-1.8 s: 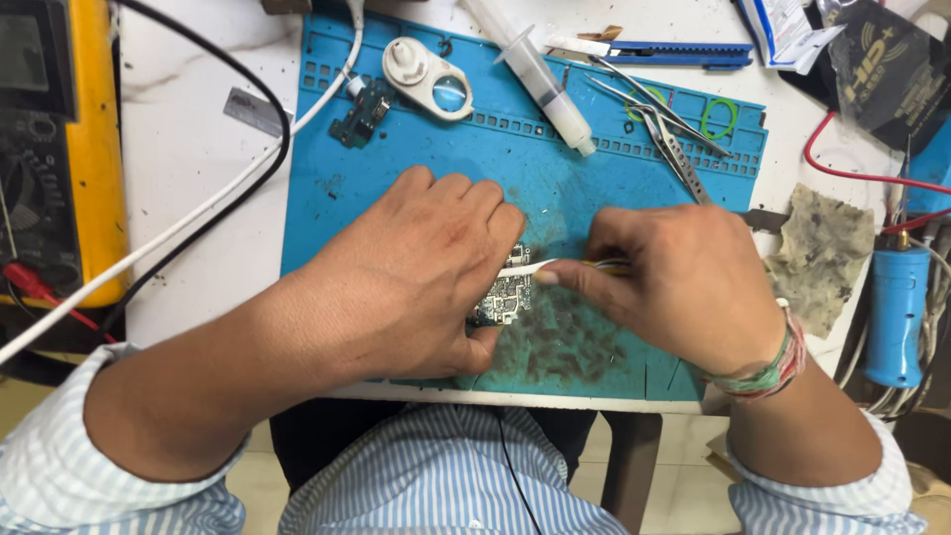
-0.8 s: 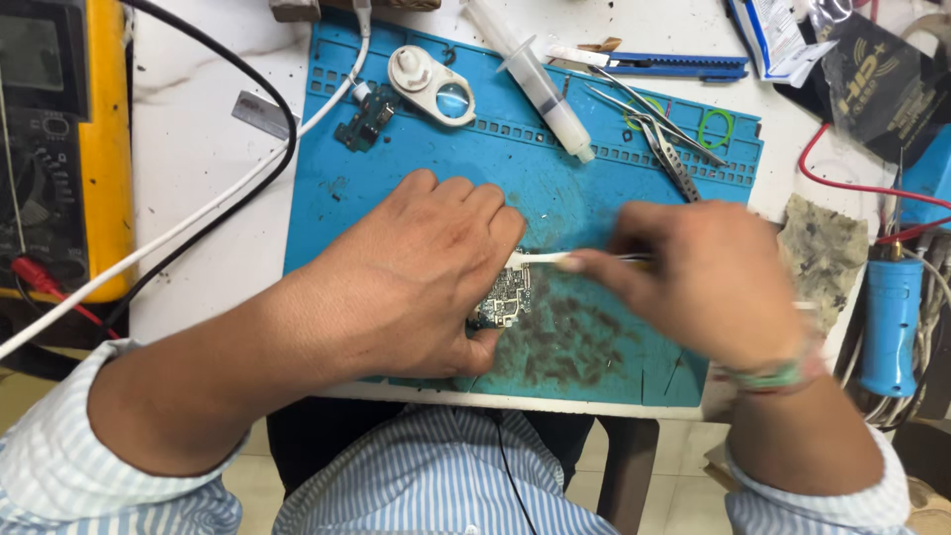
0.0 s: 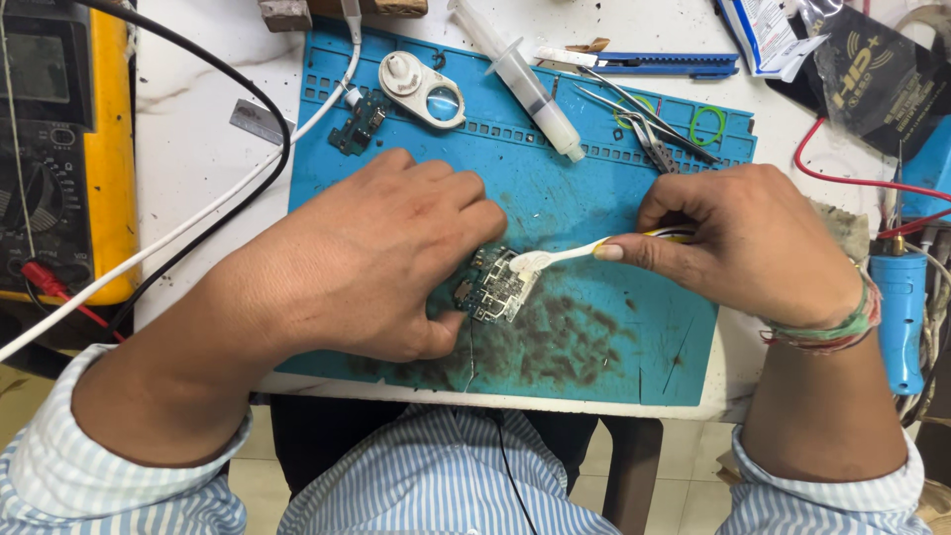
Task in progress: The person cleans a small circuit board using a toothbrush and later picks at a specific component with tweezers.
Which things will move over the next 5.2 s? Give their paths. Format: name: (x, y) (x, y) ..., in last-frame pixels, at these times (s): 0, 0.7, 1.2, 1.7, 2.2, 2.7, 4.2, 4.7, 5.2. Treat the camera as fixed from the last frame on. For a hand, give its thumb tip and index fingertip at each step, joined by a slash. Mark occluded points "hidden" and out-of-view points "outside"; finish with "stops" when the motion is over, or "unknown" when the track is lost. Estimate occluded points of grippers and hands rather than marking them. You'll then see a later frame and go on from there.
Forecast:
white and yellow toothbrush: (654, 238) (641, 252) (635, 253) (634, 253) (643, 250) (642, 249) (641, 275) (632, 278) (627, 276)
left hand: (443, 323)/(475, 243) (476, 323)/(492, 256) (468, 320)/(522, 257) (464, 325)/(527, 260) (466, 327)/(525, 258) (466, 326)/(524, 254) (468, 329)/(529, 261) stops
right hand: (610, 257)/(651, 236) (585, 275)/(645, 253) (587, 277)/(639, 254) (580, 273)/(633, 249) (587, 271)/(646, 250) (587, 274)/(654, 253) (585, 297)/(649, 268) (578, 300)/(643, 271) (576, 302)/(636, 273)

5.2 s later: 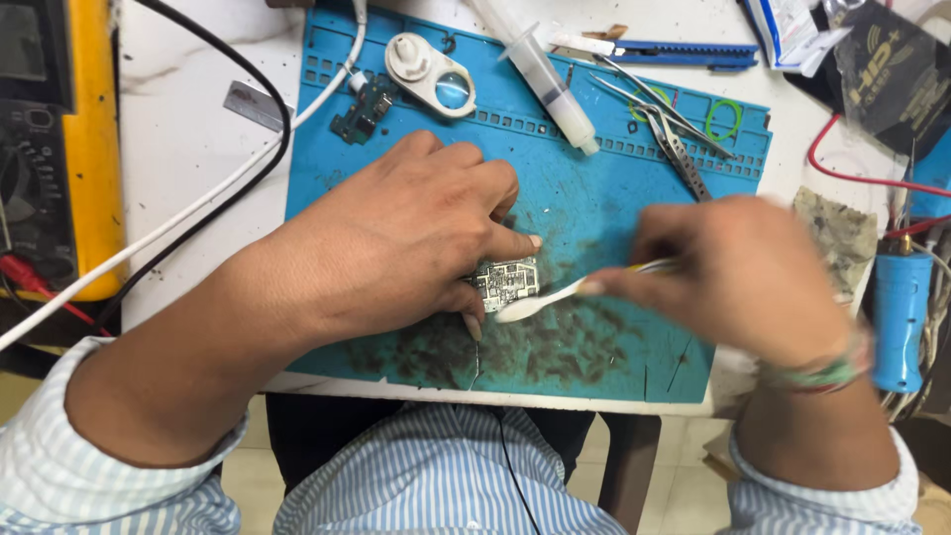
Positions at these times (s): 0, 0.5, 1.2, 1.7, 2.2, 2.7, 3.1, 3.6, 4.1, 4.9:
white and yellow toothbrush: (636, 269) (620, 277) (637, 262) (632, 259) (602, 268) (632, 245) (632, 233) (603, 244) (608, 251) (606, 235)
small circuit board with silver shields: (501, 282) (501, 285) (501, 284) (498, 284) (501, 283) (501, 275) (508, 265) (511, 265) (509, 272) (511, 273)
left hand: (474, 326)/(540, 254) (471, 336)/(534, 257) (471, 324)/(535, 258) (473, 327)/(534, 257) (471, 320)/(527, 257) (472, 327)/(529, 253) (474, 323)/(530, 233) (484, 324)/(517, 236) (486, 333)/(512, 244) (494, 334)/(513, 244)
right hand: (583, 294)/(645, 266) (576, 300)/(635, 277) (590, 276)/(651, 256) (587, 272)/(652, 258) (564, 282)/(621, 271) (583, 261)/(637, 244) (570, 256)/(612, 225) (547, 269)/(586, 237) (556, 274)/(595, 248) (549, 270)/(619, 230)

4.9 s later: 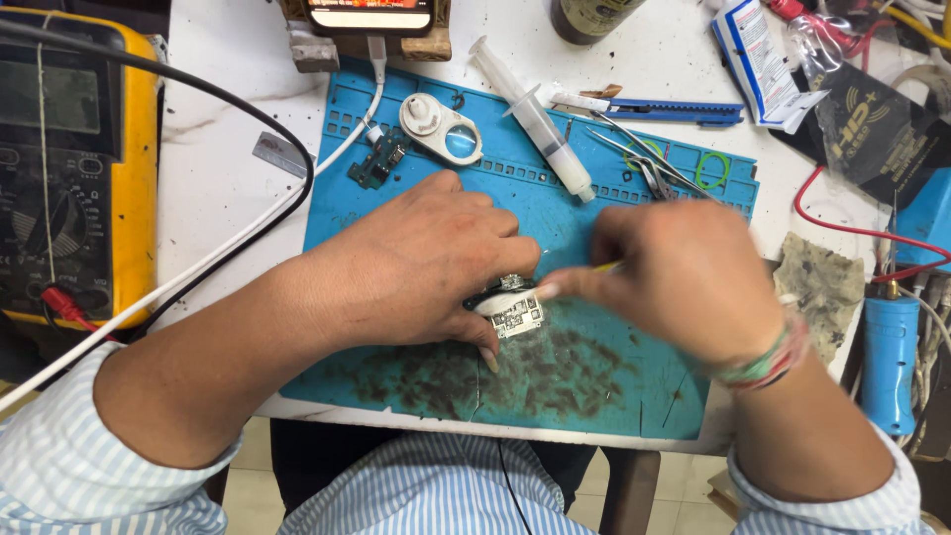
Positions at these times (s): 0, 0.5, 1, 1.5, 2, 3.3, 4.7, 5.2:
white and yellow toothbrush: (597, 270) (583, 277) (620, 254) (611, 263) (589, 281) (611, 274) (618, 253) (624, 252)
right hand: (545, 303)/(609, 267) (535, 305)/(596, 274) (562, 286)/(637, 239) (560, 295)/(640, 260) (537, 307)/(612, 281) (564, 300)/(630, 265) (571, 288)/(636, 245) (575, 285)/(641, 248)

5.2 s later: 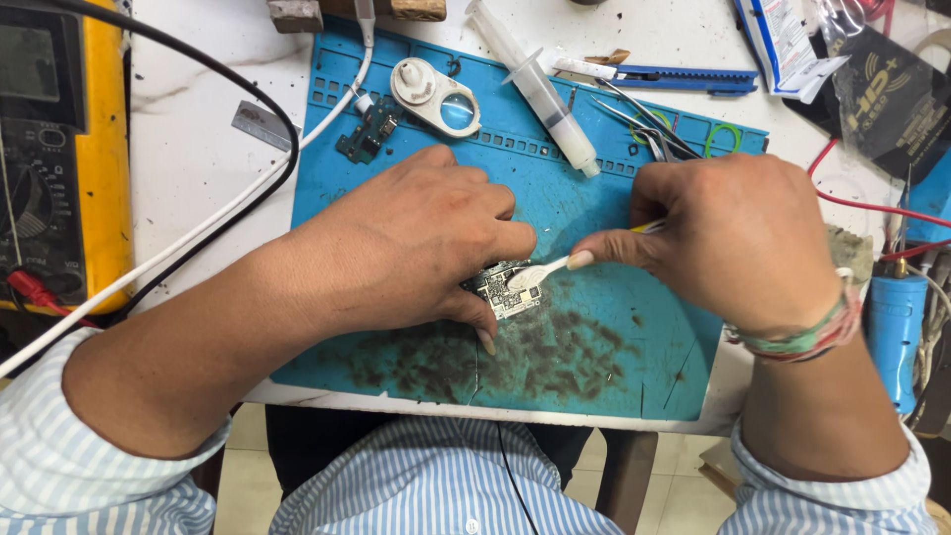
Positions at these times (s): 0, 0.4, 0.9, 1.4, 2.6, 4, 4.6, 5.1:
white and yellow toothbrush: (633, 232) (607, 256) (613, 258) (618, 251) (589, 265) (641, 244) (601, 276) (608, 277)
right hand: (580, 267)/(651, 227) (559, 288)/(620, 248) (565, 294)/(622, 251) (570, 284)/(629, 245) (542, 295)/(608, 260) (593, 274)/(660, 236) (557, 298)/(619, 263) (562, 302)/(621, 268)

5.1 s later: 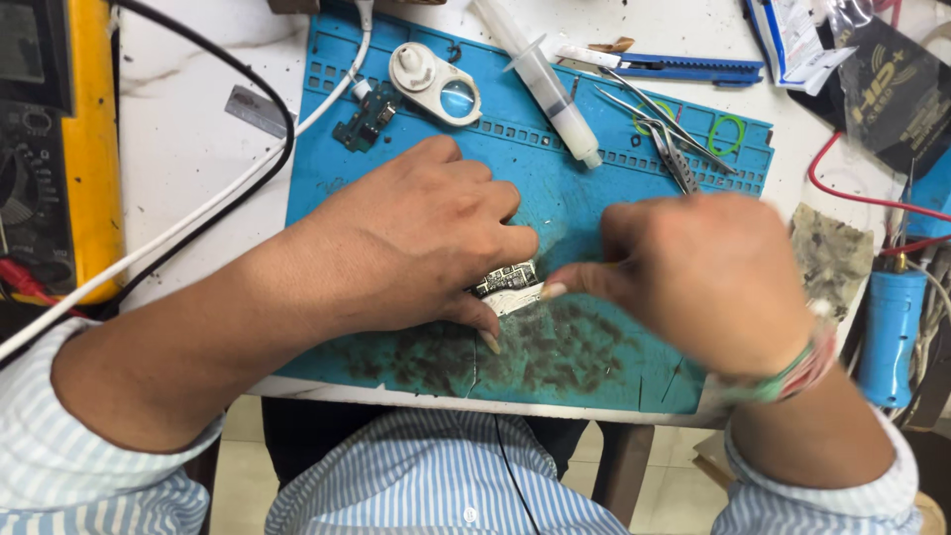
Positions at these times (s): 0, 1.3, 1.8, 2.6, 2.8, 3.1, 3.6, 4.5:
white and yellow toothbrush: (606, 269) (626, 249) (612, 255) (571, 268) (607, 243) (597, 245) (615, 226) (581, 248)
right hand: (558, 294)/(620, 261) (590, 279)/(655, 243) (569, 284)/(634, 247) (524, 291)/(578, 262) (556, 260)/(626, 235) (542, 270)/(606, 242) (557, 249)/(624, 222) (533, 269)/(585, 234)

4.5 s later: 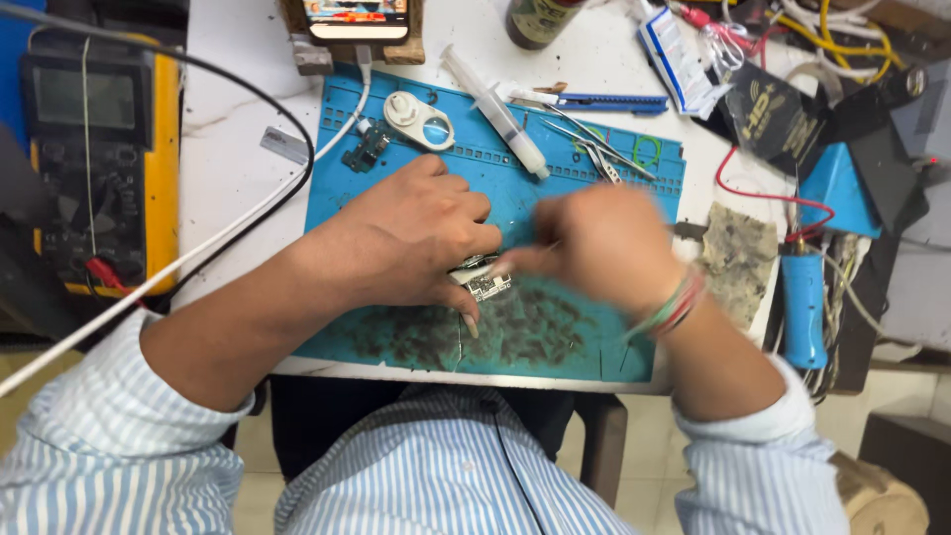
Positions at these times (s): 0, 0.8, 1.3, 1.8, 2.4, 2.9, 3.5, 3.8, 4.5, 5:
white and yellow toothbrush: (544, 253) (584, 244) (583, 254) (577, 246) (608, 229) (584, 224) (576, 228) (546, 246) (555, 242) (543, 253)
left hand: (469, 321)/(466, 253) (453, 335)/(470, 260) (444, 308)/(492, 256) (443, 311)/(493, 254) (450, 323)/(475, 255) (473, 311)/(457, 225) (488, 306)/(453, 235) stops
right hand: (506, 272)/(547, 242) (541, 270)/(595, 242) (540, 283)/(590, 250) (536, 276)/(585, 239) (567, 253)/(612, 228) (545, 250)/(588, 222) (536, 250)/(584, 225) (517, 262)/(564, 234) (524, 266)/(570, 235) (504, 266)/(557, 241)

